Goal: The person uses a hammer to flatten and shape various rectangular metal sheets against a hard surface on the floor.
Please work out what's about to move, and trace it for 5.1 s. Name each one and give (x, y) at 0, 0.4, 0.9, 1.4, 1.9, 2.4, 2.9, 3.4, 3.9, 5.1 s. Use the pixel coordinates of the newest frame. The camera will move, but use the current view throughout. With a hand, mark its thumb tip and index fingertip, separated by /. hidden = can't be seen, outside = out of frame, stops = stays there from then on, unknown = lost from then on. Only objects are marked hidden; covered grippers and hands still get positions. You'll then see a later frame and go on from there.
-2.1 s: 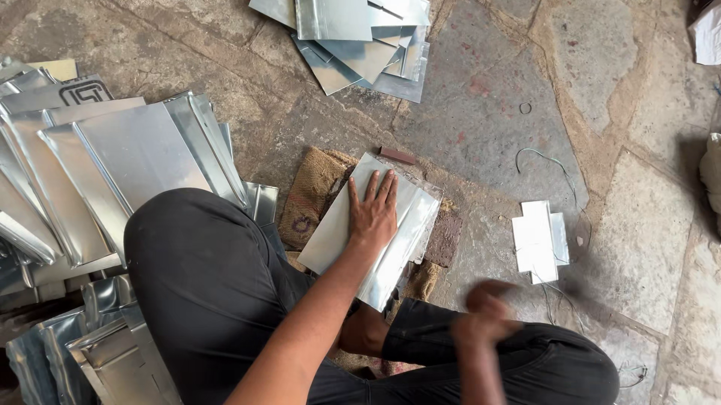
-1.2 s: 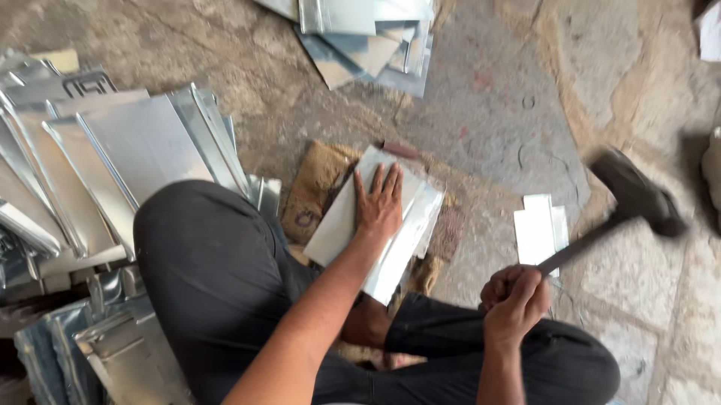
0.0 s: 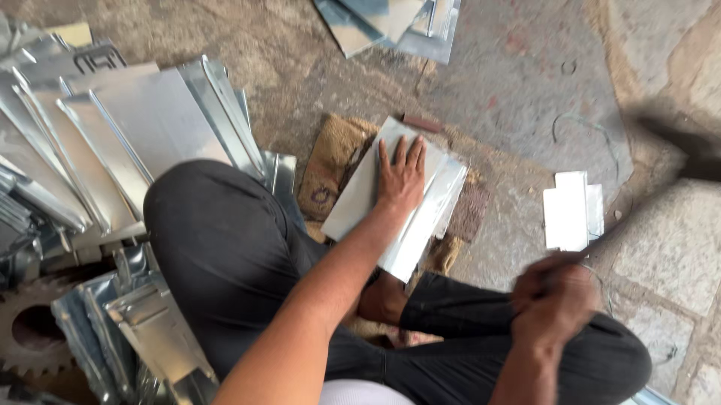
metal hammer: (631, 214) (482, 209) (476, 219) (469, 245) (477, 237) (556, 243) (683, 254) (657, 239) (542, 239) (470, 259)
rectangular metal sheet with seam: (394, 197) (393, 196) (394, 197) (414, 170) (412, 145) (418, 141) (415, 141) (419, 133) (419, 138) (421, 145)
left hand: (413, 175)/(422, 142) (411, 173)/(424, 142) (409, 169)/(424, 139) (426, 154)/(427, 122) (413, 162)/(412, 130) (414, 159)/(416, 129) (409, 160)/(415, 125) (407, 165)/(416, 127) (412, 158)/(415, 123) (424, 170)/(396, 128)
right hand: (582, 267)/(547, 269) (487, 248)/(476, 265) (468, 253)/(465, 266) (460, 270)/(452, 277) (467, 260)/(457, 264) (541, 289)/(535, 276) (586, 305)/(558, 291) (572, 310)/(544, 299) (517, 288)/(498, 298) (470, 267)/(455, 270)

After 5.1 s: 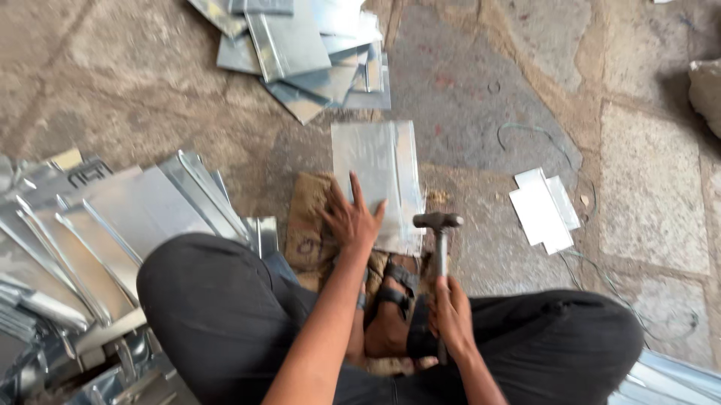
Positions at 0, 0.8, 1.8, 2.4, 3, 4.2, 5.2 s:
metal hammer: (440, 268) (446, 230) (464, 246) (444, 233) (434, 226) stops
rectangular metal sheet with seam: (375, 180) (376, 178) (374, 178) (385, 179) (374, 180) (313, 20) outside
left hand: (385, 200)/(350, 170) (372, 197)/(355, 173) (349, 184)/(335, 186) (348, 188)/(335, 189) (342, 184)/(331, 187) (294, 63)/(297, 71) (221, 128)/(181, 108)
right hand: (441, 275)/(431, 282) (446, 263)/(441, 265) (435, 252)/(443, 255) (442, 237)/(447, 239) (422, 239)/(432, 238) (419, 259)/(429, 255) (422, 250)/(440, 240)

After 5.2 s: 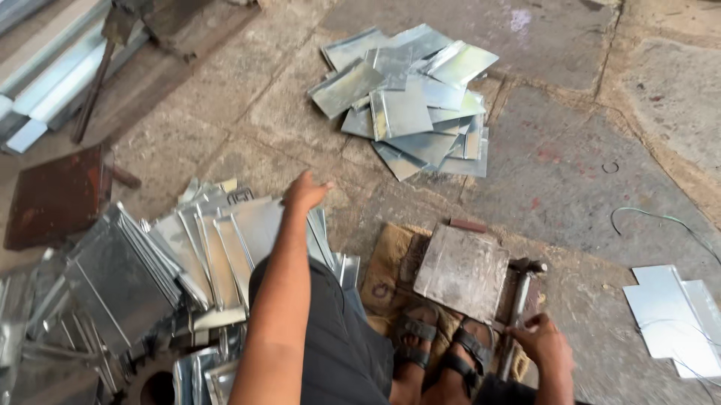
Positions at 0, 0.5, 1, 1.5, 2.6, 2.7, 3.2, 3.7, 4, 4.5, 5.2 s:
metal hammer: (519, 304) (519, 304) (519, 304) (519, 304) (519, 304) (519, 304) (519, 304) (519, 304) (519, 304) (519, 304) (534, 276)
rectangular metal sheet with raised fold: (257, 236) (257, 236) (257, 236) (257, 236) (332, 151) (350, 162) (417, 212) (426, 229) (431, 236) (437, 233) (450, 224)
left hand: (334, 183)/(312, 168) (250, 215)/(226, 216) (247, 225)/(228, 226) (249, 229)/(243, 226) (305, 152)/(304, 149) (318, 156)/(316, 150) (391, 237)/(390, 233) (423, 260)/(419, 273) (446, 286)/(442, 285) (432, 234)/(422, 221) (439, 225)/(408, 216)
right hand: (508, 327)/(534, 322) (517, 284)/(544, 286) (531, 294)/(560, 300) (517, 293)/(541, 300) (498, 283)/(511, 285) (495, 283)/(503, 288) (495, 279)/(505, 276) (438, 288)/(445, 255) (465, 284)/(454, 261) (505, 280)/(529, 274) (529, 287)/(525, 287)

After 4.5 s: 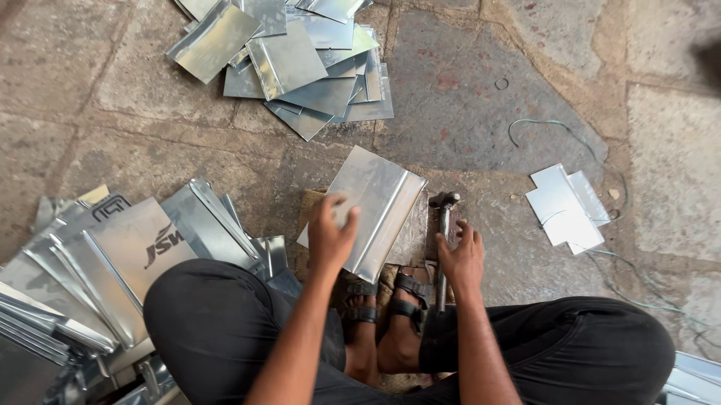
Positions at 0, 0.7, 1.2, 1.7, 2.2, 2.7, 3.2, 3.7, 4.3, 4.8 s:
metal hammer: (443, 242) (460, 228) (443, 263) (524, 271) (453, 271) (515, 266) (616, 256) (457, 263) (422, 259) (624, 344)
rectangular metal sheet with raised fold: (363, 211) (372, 190) (362, 181) (363, 177) (359, 181) (363, 180) (366, 181) (368, 188) (368, 187) (375, 192)
left hand: (357, 214)/(343, 201) (360, 194)/(325, 191) (352, 183)/(317, 181) (354, 184)/(320, 183) (348, 180)/(314, 181) (351, 183)/(318, 180) (355, 182)/(322, 181) (352, 181)/(322, 183) (352, 183)/(323, 186) (356, 189)/(330, 192)
right hand: (436, 238)/(456, 224) (458, 238)/(455, 237) (448, 294)/(443, 315) (502, 315)/(486, 330) (466, 311)/(460, 318) (505, 300)/(493, 313) (538, 294)/(520, 312) (465, 296)/(459, 324) (446, 288)/(443, 313) (505, 290)/(500, 286)

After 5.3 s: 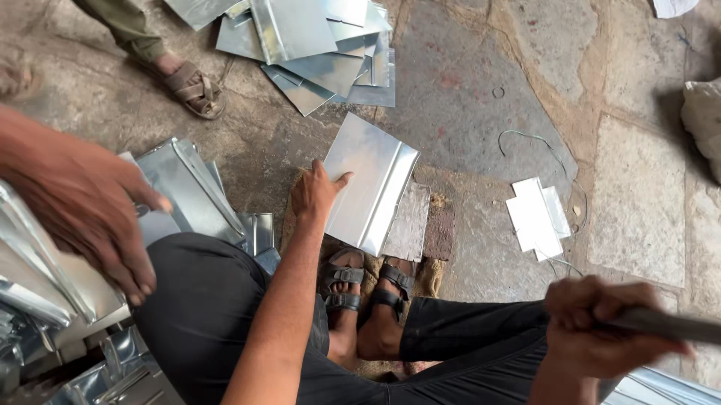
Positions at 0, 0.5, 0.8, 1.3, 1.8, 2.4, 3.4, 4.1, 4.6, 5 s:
metal hammer: (670, 326) (496, 228) (643, 367) (651, 297) (463, 223) (431, 246) (641, 251) (550, 210) (437, 233) (452, 248)
rectangular metal sheet with raised fold: (367, 183) (366, 186) (368, 192) (368, 196) (365, 192) (365, 207) (362, 209) (355, 208) (353, 208) (360, 207)
left hand: (349, 175)/(317, 170) (352, 179)/(316, 164) (353, 183)/(322, 174) (352, 182)/(318, 164) (350, 179)/(318, 166) (351, 183)/(319, 167) (346, 192)/(317, 169) (342, 193)/(314, 174) (343, 194)/(313, 177) (342, 187)/(310, 167)
right hand: (653, 331)/(603, 312) (498, 288)/(471, 296) (529, 297)/(515, 299) (607, 307)/(597, 315) (473, 274)/(461, 295) (441, 278)/(434, 290) (615, 319)/(574, 309) (538, 278)/(517, 285) (441, 260)/(439, 277) (441, 262)/(440, 277)

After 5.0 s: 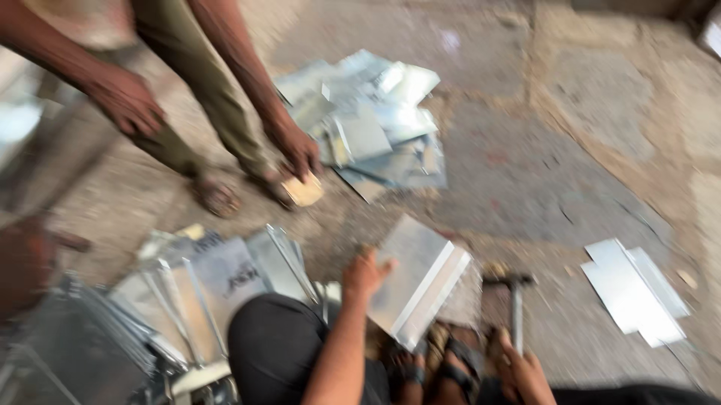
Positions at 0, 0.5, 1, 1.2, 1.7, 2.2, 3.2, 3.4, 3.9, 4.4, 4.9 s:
metal hammer: (516, 318) (507, 315) (498, 312) (485, 307) (503, 309) outside (497, 289) (594, 256) (517, 265) (496, 284) (580, 277)
rectangular metal sheet with raised fold: (415, 279) (411, 272) (410, 281) (406, 282) (403, 276) (400, 270) (402, 274) (401, 269) (399, 266) (403, 259) (401, 261)
left hand: (395, 261)/(369, 246) (394, 261)/(371, 242) (414, 271)/(394, 245) (417, 274)/(407, 248) (431, 280)/(430, 255) (424, 272)/(434, 253) (424, 274)/(431, 250) (424, 273)/(432, 252) (424, 270)/(430, 246) (428, 263)/(427, 239) (425, 263)/(425, 238)

